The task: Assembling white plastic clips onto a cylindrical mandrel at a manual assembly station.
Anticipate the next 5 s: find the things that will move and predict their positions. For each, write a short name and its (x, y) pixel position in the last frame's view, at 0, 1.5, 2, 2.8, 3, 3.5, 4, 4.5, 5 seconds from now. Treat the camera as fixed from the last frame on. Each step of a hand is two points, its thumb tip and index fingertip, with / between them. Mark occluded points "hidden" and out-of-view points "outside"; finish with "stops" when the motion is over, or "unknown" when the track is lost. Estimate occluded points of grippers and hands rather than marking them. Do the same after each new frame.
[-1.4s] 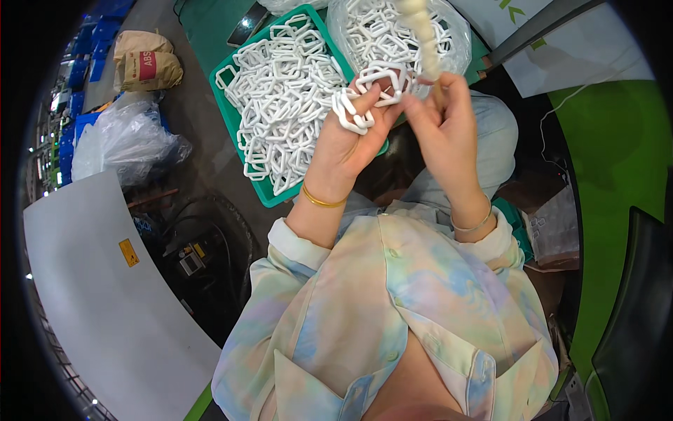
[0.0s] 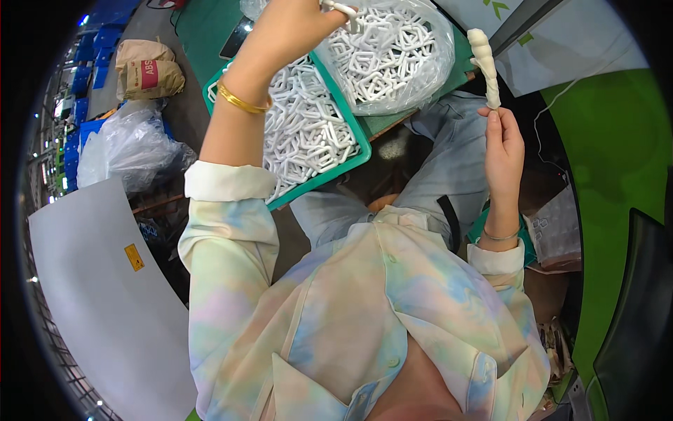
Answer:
cream cloth-wrapped stick: (487, 67) (438, 58) (436, 64) (330, 95) (359, 76) (353, 52) (382, 60) (333, 72) (398, 57)
bunch of white plastic clips: hidden (301, 78) (331, 111) (315, 94) (317, 97) (361, 107) (342, 100) (346, 107) (339, 90)
left hand: (345, 12)/outside (293, 85)/(300, 73) (325, 109)/(322, 99) (319, 94)/(310, 80) (309, 91)/(309, 78) (358, 108)/(360, 92) (350, 87)/(362, 80) (349, 89)/(370, 78) (335, 82)/(356, 64)
right hand: (491, 112)/(480, 112) (455, 104)/(445, 107) (452, 110)/(442, 111) (365, 130)/(360, 131) (380, 122)/(378, 121) (373, 114)/(375, 110) (403, 113)/(402, 110) (366, 118)/(383, 95) (423, 103)/(416, 112)

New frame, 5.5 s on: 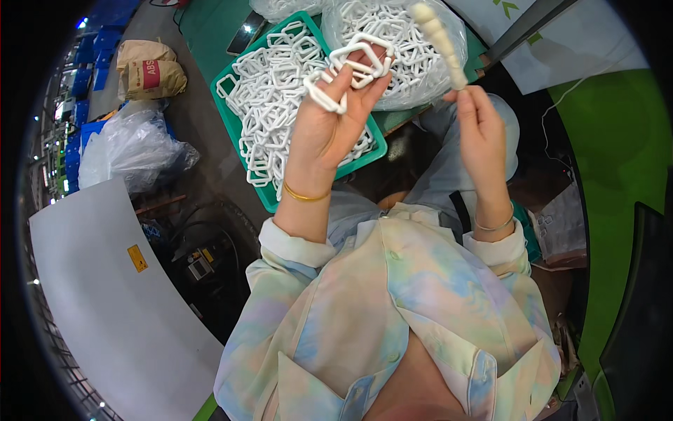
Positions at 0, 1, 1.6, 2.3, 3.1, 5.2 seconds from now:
cream cloth-wrapped stick: (443, 44) (473, 8) (480, 18) (497, 48) (478, 66) (375, 95)
bunch of white plastic clips: hidden hidden hidden hidden (291, 87) (310, 96)
left hand: (344, 61)/(364, 44) (402, 81)/(418, 67) (400, 63)/(409, 57) (312, 71)/(314, 58) (293, 87)/(288, 73) (312, 83)/(317, 72)
right hand: (458, 93)/(447, 99) (457, 46)/(466, 64) (473, 52)/(471, 57) (489, 82)/(497, 77) (473, 103)/(477, 97) (402, 133)/(394, 136)

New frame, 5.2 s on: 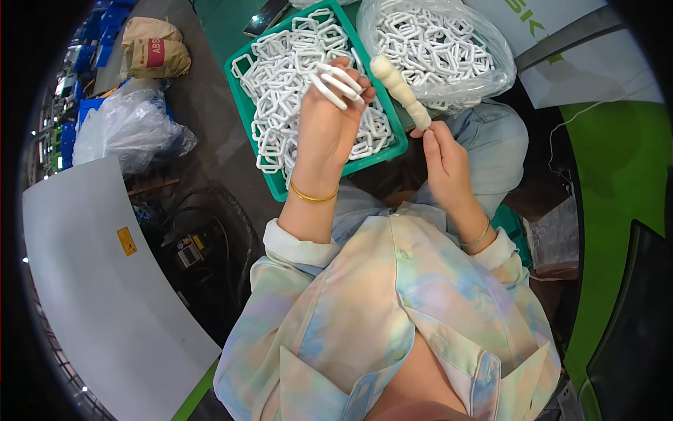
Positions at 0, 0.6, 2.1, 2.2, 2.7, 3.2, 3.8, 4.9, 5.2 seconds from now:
cream cloth-wrapped stick: (402, 93) (374, 56) (481, 64) (497, 70) (507, 84) (472, 77) (457, 74) (360, 82) (363, 90)
bunch of white plastic clips: (338, 85) (376, 101) (383, 68) (397, 44) hidden hidden hidden hidden hidden
bunch of white plastic clips: hidden hidden hidden hidden hidden hidden (300, 63) (350, 97) (351, 86)
left hand: (342, 72)/(348, 61) (388, 82)/(402, 73) (392, 61)/(398, 33) (411, 44)/(411, 12) (339, 106)/(352, 79) (348, 127)/(359, 115) (300, 69)/(299, 56) (346, 98)/(343, 83) (345, 90)/(342, 69)
right hand: (426, 133)/(416, 135) (394, 118)/(402, 101) (493, 111)/(477, 116) (504, 114)/(488, 118) (512, 126)/(497, 127) (485, 120)/(472, 125) (473, 117)/(461, 123) (401, 122)/(393, 123) (401, 126)/(393, 128)

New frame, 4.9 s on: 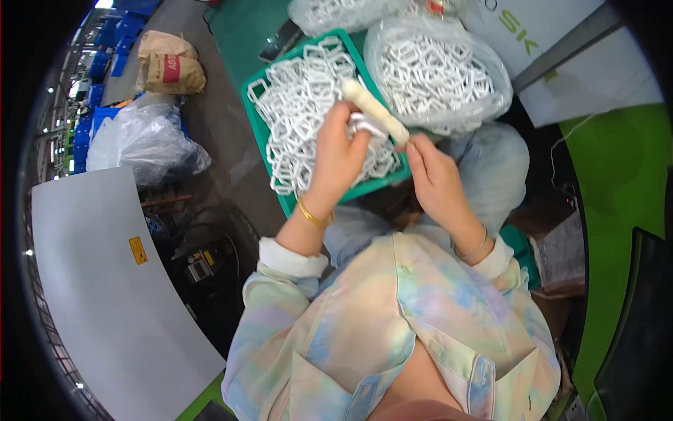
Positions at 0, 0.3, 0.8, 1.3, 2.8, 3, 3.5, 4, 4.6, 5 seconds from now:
cream cloth-wrapped stick: (375, 111) (377, 118) (412, 94) (406, 72) (463, 68) (417, 103) (416, 105) (520, 91) (496, 89) (480, 86)
bunch of white plastic clips: (366, 124) (367, 114) (358, 96) (403, 118) (398, 112) (391, 113) (388, 107) (433, 54) hidden hidden
left hand: (362, 126)/(360, 112) (361, 118)/(359, 98) (352, 90)/(352, 80) (396, 116)/(403, 105) (393, 111)/(410, 96) (389, 107)/(405, 89) (381, 102)/(402, 84) (424, 52)/(441, 25) (330, 136)/(334, 119) (351, 128)/(369, 118)
right hand: (412, 149)/(405, 149) (412, 152)/(405, 154) (421, 143)/(421, 138) (417, 135)/(421, 129) (447, 125)/(459, 116) (451, 136)/(445, 137) (449, 145)/(442, 150) (523, 134)/(509, 134) (503, 133)/(490, 133) (491, 132)/(479, 133)

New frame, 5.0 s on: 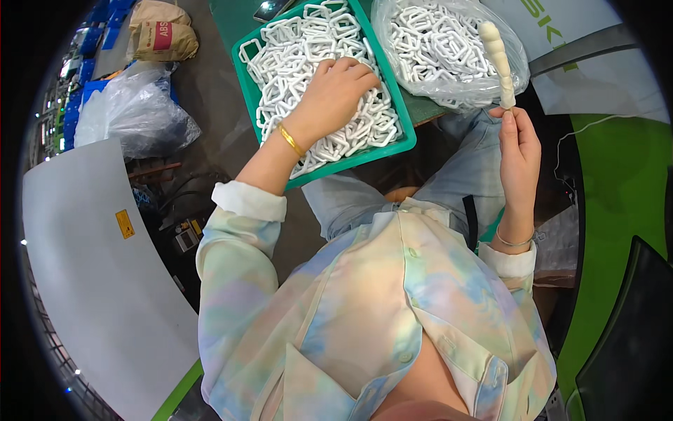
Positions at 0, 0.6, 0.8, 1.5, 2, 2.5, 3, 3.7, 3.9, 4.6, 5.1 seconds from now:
cream cloth-wrapped stick: (500, 63) (484, 61) (483, 63) (411, 73) (410, 47) (447, 51) (462, 46) (436, 47) (405, 74) (417, 80) (536, 76)
bunch of white plastic clips: hidden (364, 121) (370, 118) (373, 75) (420, 99) (409, 86) (408, 84) (397, 84) (396, 84) (393, 68) (438, 18)
left hand: (353, 93)/(373, 83) (355, 108)/(365, 96) (359, 118)/(367, 110) (372, 81)/(374, 62) (413, 99)/(412, 79) (412, 78)/(430, 77) (404, 75)/(423, 62) (394, 72)/(419, 54) (384, 68)/(413, 49) (384, 48)/(415, 35) (435, 30)/outside
right hand: (508, 112)/(493, 111) (496, 109)/(482, 108) (494, 112)/(481, 112) (431, 117)/(425, 116) (422, 116)/(429, 106) (456, 108)/(452, 107) (446, 101)/(456, 87) (456, 103)/(449, 102) (442, 116)/(433, 118) (453, 126)/(447, 125) (532, 116)/(524, 111)

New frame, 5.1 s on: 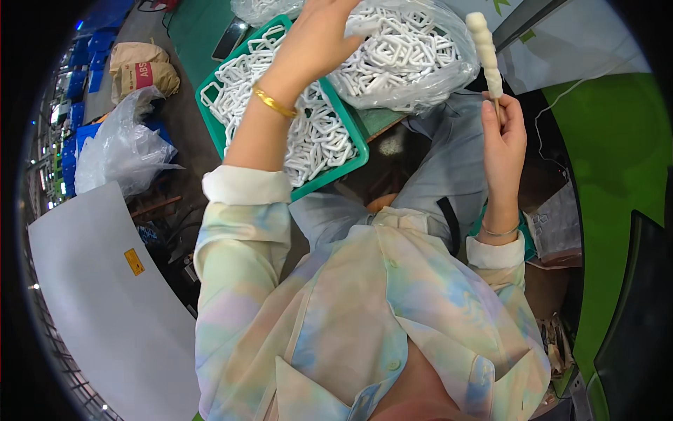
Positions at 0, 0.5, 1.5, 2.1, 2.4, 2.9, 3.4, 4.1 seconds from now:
cream cloth-wrapped stick: (487, 55) (452, 23) (440, 5) (443, 3) (444, 4) (460, 22) (481, 44) (427, 51)
clear plastic bag of white clips: (397, 53) (391, 48) (372, 43) (370, 43) (366, 44) (373, 44) stops
left hand: (362, 37)/outside (338, 21)/(319, 8) (397, 40)/(394, 18) (401, 72)/(406, 57) (363, 60)/(360, 48) (327, 65)/(328, 37) (274, 136)/(264, 109) (263, 114)/(244, 98)
right hand: (490, 100)/(482, 97) (435, 50)/(440, 50) (442, 48)/(438, 48) (448, 45)/(446, 40) (448, 45)/(445, 41) (466, 60)/(468, 56) (477, 91)/(478, 76) (434, 96)/(435, 87)

